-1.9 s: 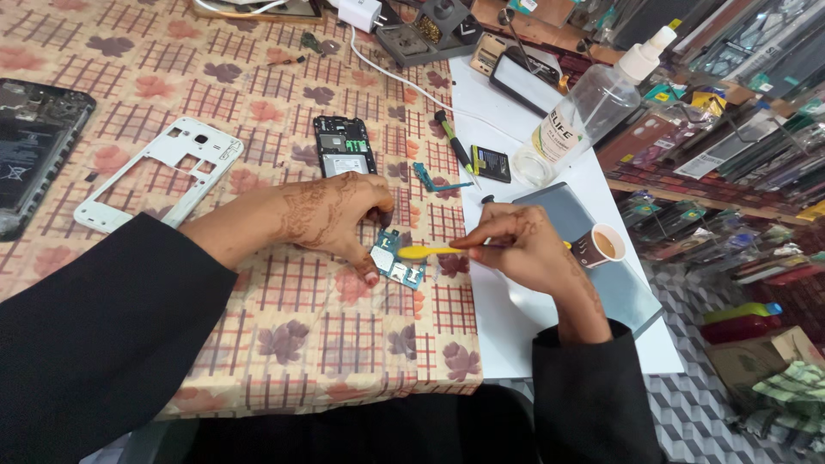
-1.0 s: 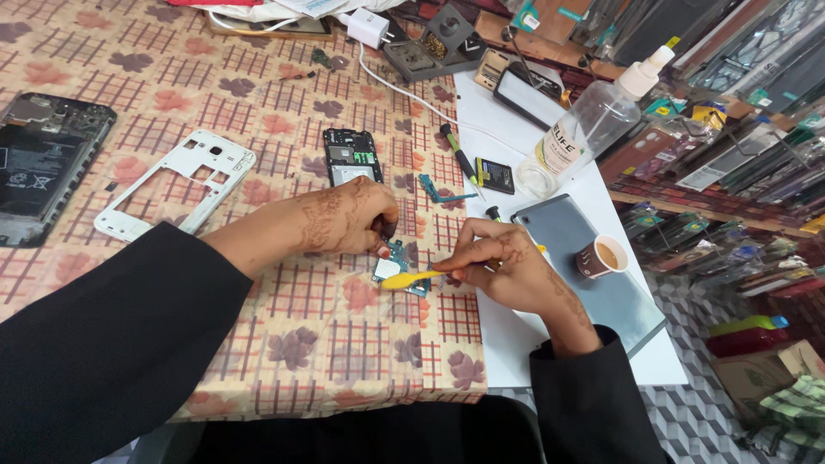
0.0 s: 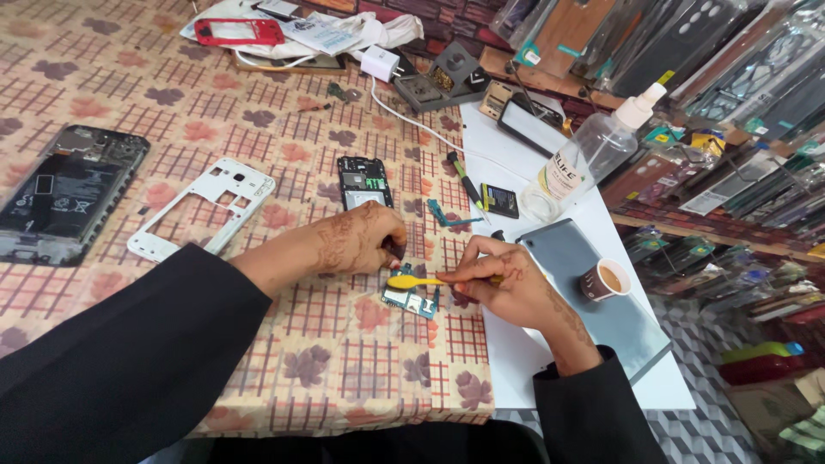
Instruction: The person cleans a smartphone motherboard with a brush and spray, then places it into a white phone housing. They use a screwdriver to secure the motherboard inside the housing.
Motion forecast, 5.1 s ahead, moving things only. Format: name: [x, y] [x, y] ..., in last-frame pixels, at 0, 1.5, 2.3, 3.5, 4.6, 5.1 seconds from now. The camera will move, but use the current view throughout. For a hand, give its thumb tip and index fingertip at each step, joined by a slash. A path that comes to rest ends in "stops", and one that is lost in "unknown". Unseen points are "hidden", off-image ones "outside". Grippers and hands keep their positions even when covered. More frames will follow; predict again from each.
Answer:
yellow and purple toothbrush: [464, 280] [482, 293] [508, 282] [503, 285] [498, 287] [492, 278]
left hand: [396, 266]/[395, 249] [399, 304]/[393, 259] [402, 302]/[390, 260] [398, 300]/[393, 258] [396, 301]/[398, 263] [383, 314]/[395, 263]
right hand: [466, 290]/[442, 276] [476, 305]/[456, 291] [496, 290]/[484, 281] [489, 297]/[480, 287] [488, 298]/[477, 289] [484, 286]/[473, 278]

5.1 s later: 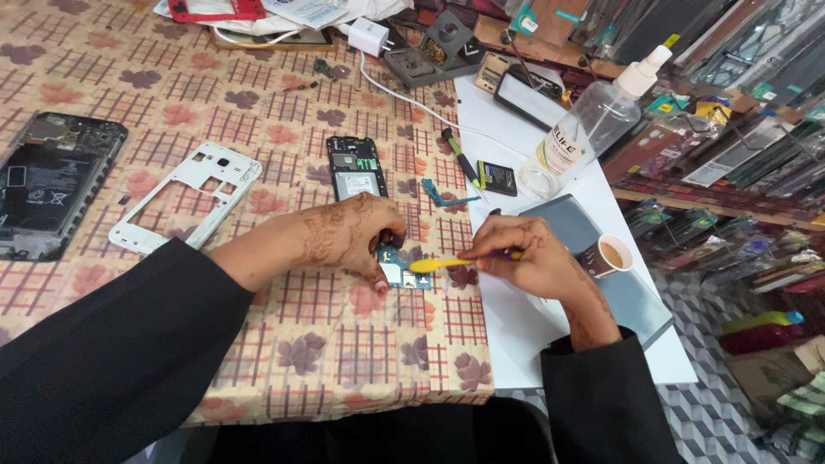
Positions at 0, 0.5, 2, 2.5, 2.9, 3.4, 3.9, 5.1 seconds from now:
teal phone motherboard: [404, 269] [404, 266] [401, 306] [402, 270] [415, 277] [409, 292] [422, 275] [413, 277]
yellow and purple toothbrush: [487, 258] [474, 264] [460, 254] [486, 225] [490, 210] [484, 221] [472, 227] [461, 233]
left hand: [377, 298]/[388, 245] [377, 298]/[391, 246] [368, 336]/[390, 256] [386, 301]/[386, 259] [403, 293]/[427, 257] [383, 334]/[429, 265] [407, 292]/[438, 253] [400, 286]/[429, 260]
right hand: [479, 266]/[468, 258] [465, 274]/[448, 265] [453, 267]/[436, 256] [479, 228]/[477, 218] [487, 217]/[485, 192] [481, 226]/[474, 204] [471, 231]/[468, 209] [555, 121]/[671, 43]

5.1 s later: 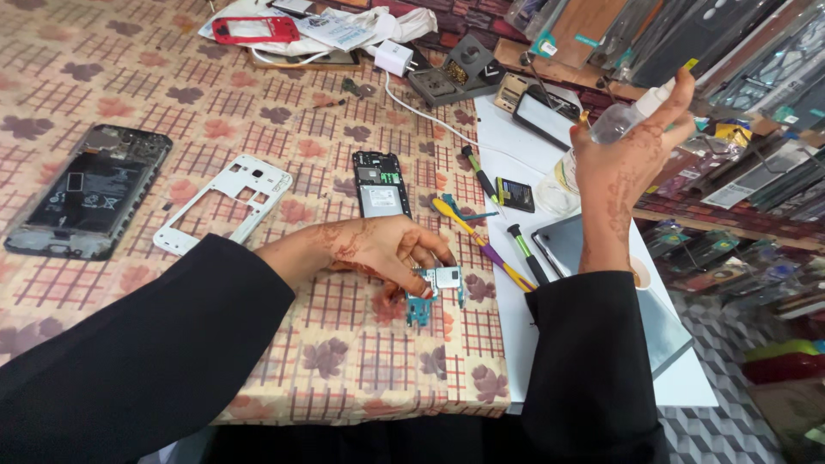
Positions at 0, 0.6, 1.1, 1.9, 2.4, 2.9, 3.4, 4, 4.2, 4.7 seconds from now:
teal phone motherboard: [433, 287] [429, 241] [437, 235] [399, 165] [389, 144] [388, 140] [392, 140] [393, 144] [396, 145] [428, 255]
clear spray bottle: [608, 139] [598, 137] [604, 141] [577, 211] [490, 214] [477, 221] [485, 219] [490, 212] [526, 155] [625, 132]
left hand: [421, 296]/[449, 272] [441, 258]/[433, 261] [428, 254]/[425, 234] [402, 164]/[399, 165] [384, 163]/[401, 116] [382, 156]/[398, 101] [395, 173]/[402, 102] [394, 180]/[406, 104] [410, 180]/[417, 118] [413, 312]/[456, 233]
right hand: [576, 139]/[692, 67] [570, 148]/[672, 76] [578, 144]/[686, 79] [624, 187]/[624, 53] [459, 220]/[471, 115] [443, 231]/[436, 141] [449, 223]/[455, 130] [457, 205]/[489, 103] [502, 138]/[607, 66] [621, 132]/[709, 88]

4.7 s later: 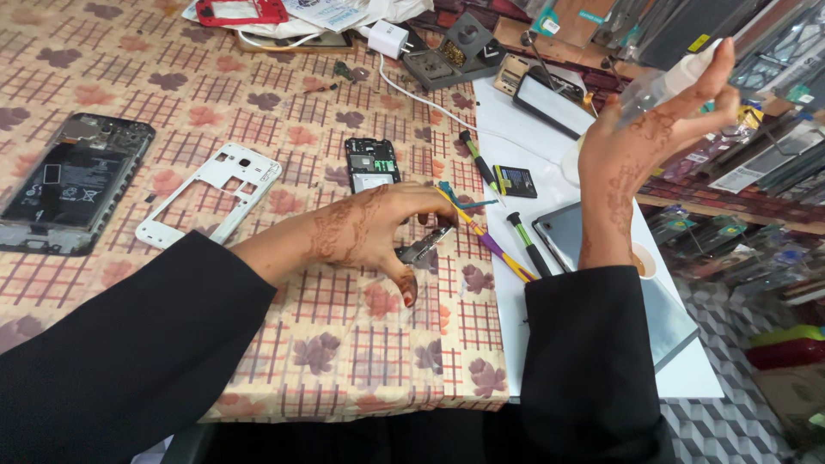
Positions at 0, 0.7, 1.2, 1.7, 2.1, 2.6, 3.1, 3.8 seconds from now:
teal phone motherboard: [424, 245] [411, 276] [427, 256] [377, 285] [390, 289] [404, 269] [397, 274] [398, 273]
yellow and purple toothbrush: [486, 237] [486, 237] [486, 237] [498, 198] [499, 183] [497, 228] [467, 257] [465, 258]
clear spray bottle: [632, 113] [616, 124] stops
left hand: [409, 304]/[454, 221] [388, 297]/[438, 255] [408, 288]/[455, 231] [405, 243]/[424, 227] [366, 308]/[379, 278] [401, 239]/[415, 232] [363, 300]/[382, 258] [368, 300]/[374, 257]
right hand: [627, 114]/[723, 63] [595, 120]/[691, 55] [481, 203]/[492, 185] [493, 204]/[492, 182] [497, 196]/[491, 168] [500, 240]/[490, 214] [470, 272]/[456, 250] [468, 271]/[454, 253]

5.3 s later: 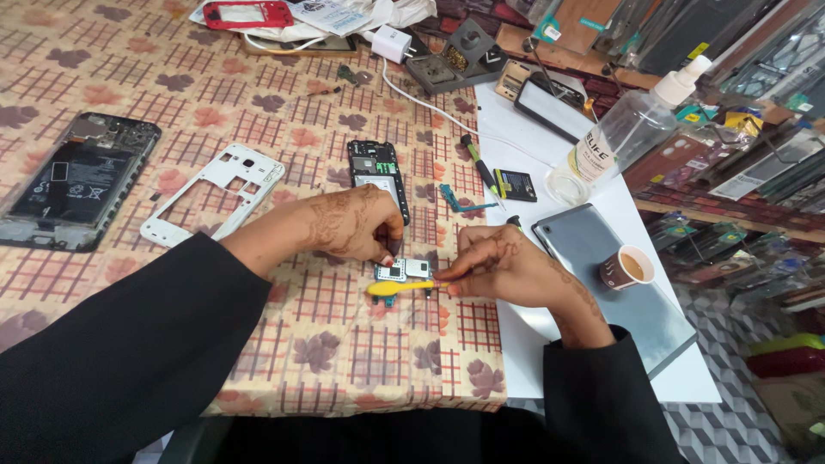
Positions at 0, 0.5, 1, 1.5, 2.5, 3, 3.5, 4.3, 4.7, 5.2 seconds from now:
yellow and purple toothbrush: [451, 281] [464, 289] [481, 257] [474, 271] [461, 276] [457, 263] [475, 259] [450, 259] [454, 263] [469, 270]
left hand: [388, 267]/[388, 253] [387, 266]/[388, 254] [386, 266]/[389, 253] [385, 266]/[386, 253] [371, 318]/[381, 257] stops
right hand: [450, 297]/[441, 280] [464, 297]/[453, 279] [478, 271]/[469, 256] [476, 279]/[463, 262] [460, 280]/[447, 265] [455, 276]/[443, 262] [475, 268]/[462, 253] [450, 272]/[436, 256] [452, 276]/[439, 261] [469, 277]/[457, 265]

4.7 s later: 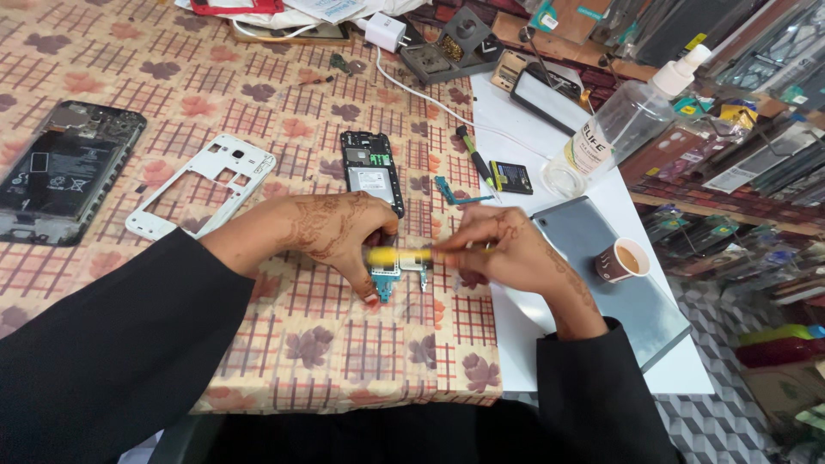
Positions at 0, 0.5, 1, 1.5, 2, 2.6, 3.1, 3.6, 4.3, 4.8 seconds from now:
teal phone motherboard: [397, 269] [396, 268] [397, 270] [396, 268] [395, 269] [397, 267] [396, 265] [397, 265] [319, 216] [303, 230]
yellow and purple toothbrush: [450, 255] [464, 263] [448, 259] [455, 270] [474, 248] [495, 249] [497, 255] [494, 245] [478, 222] [472, 232]
left hand: [364, 308]/[373, 250] [366, 309]/[373, 249] [365, 307]/[376, 248] [362, 312]/[378, 247] [367, 312]/[381, 248] [380, 311]/[377, 247] [379, 310]/[378, 247] [378, 309]/[380, 250] [364, 207]/[355, 204] [366, 232]/[363, 198]
right hand: [447, 269]/[435, 253] [465, 270]/[453, 258] [448, 269]/[436, 257] [455, 285]/[445, 271] [475, 260]/[465, 246] [494, 259]/[483, 248] [494, 270]/[487, 258] [492, 251]/[482, 239] [474, 213]/[481, 205] [461, 221]/[475, 212]

